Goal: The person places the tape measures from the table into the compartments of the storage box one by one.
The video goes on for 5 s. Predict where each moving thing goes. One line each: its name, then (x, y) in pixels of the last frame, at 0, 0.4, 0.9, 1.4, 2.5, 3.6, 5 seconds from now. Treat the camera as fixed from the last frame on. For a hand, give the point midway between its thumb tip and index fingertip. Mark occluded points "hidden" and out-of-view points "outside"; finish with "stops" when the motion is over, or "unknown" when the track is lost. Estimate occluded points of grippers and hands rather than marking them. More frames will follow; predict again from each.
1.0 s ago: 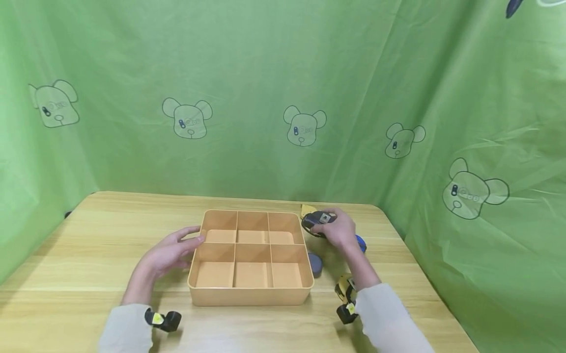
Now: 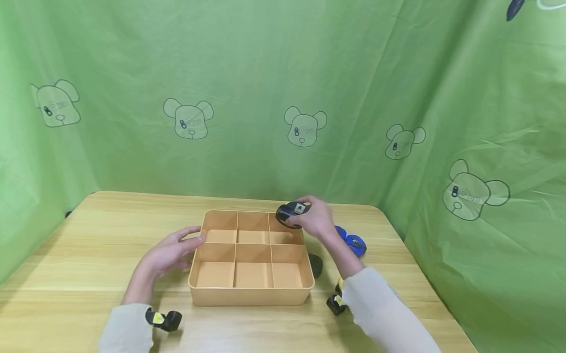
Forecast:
black tape measure: (292, 214) (277, 212) (255, 211) (240, 216) (218, 221) (218, 226) (216, 232)
right hand: (307, 211) (292, 209) (270, 210) (256, 214) (234, 219) (233, 226) (234, 233)

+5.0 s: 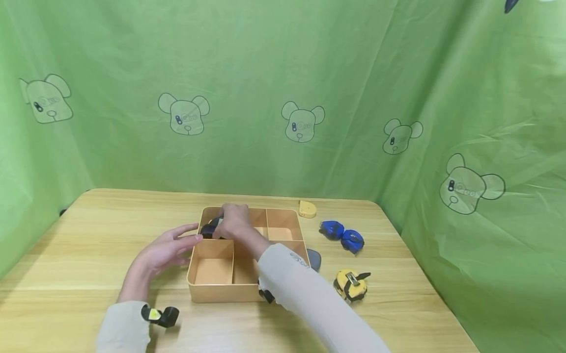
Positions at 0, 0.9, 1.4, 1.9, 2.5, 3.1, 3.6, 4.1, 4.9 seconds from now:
right hand: (232, 229) (233, 229) (234, 226) (233, 224) (236, 214) (251, 210) (273, 202) (293, 203) (315, 213)

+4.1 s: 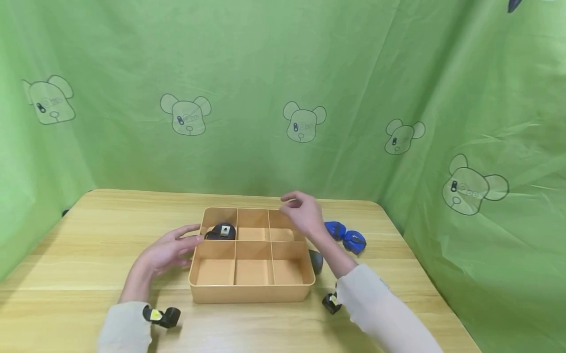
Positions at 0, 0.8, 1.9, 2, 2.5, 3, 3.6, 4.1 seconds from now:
right hand: (295, 204) (316, 213) (324, 243) (323, 245) (323, 253) (323, 258) stops

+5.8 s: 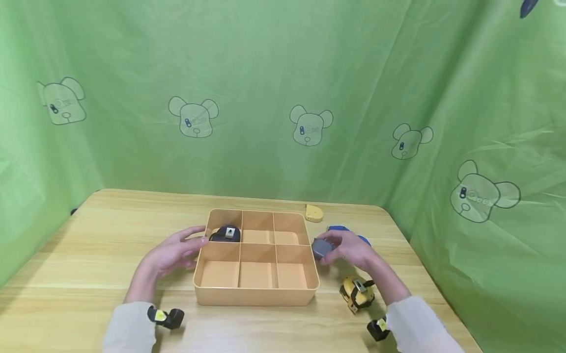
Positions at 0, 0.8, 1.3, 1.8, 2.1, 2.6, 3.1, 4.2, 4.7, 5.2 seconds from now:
gray rounded tape measure: (322, 248) (321, 237) (320, 234) (314, 230) (309, 229) (297, 229) (279, 229) (241, 240) (226, 250) (219, 258)
right hand: (332, 248) (333, 236) (332, 232) (325, 229) (320, 229) (309, 228) (290, 228) (253, 241) (238, 250) (232, 259)

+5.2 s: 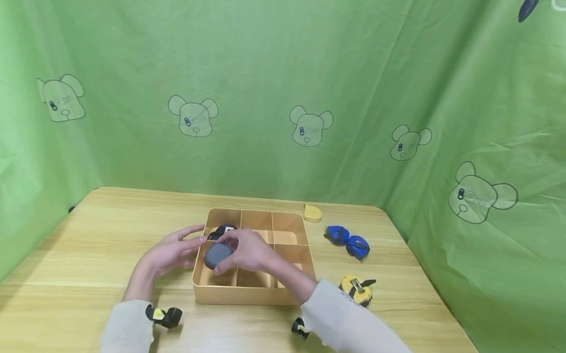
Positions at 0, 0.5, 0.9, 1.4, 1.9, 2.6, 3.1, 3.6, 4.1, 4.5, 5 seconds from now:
gray rounded tape measure: (218, 257) (219, 261) (219, 262) (219, 262) (219, 262) (216, 275) stops
right hand: (231, 258) (231, 263) (232, 264) (232, 265) (232, 264) (233, 261) (233, 261) (235, 253) (246, 237) (260, 224) (282, 211)

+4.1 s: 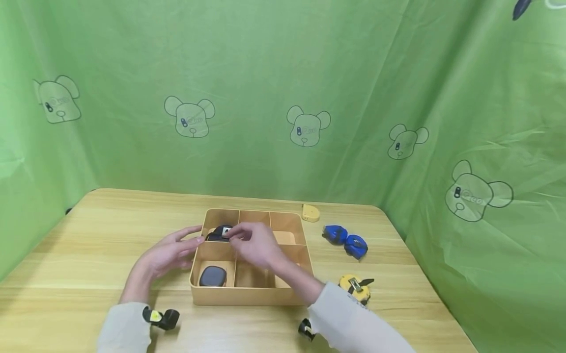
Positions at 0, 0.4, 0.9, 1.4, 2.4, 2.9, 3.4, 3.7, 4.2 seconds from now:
right hand: (243, 238) (257, 225) (280, 211) (304, 198) (321, 201) (324, 201) (323, 206) (324, 206) (324, 213)

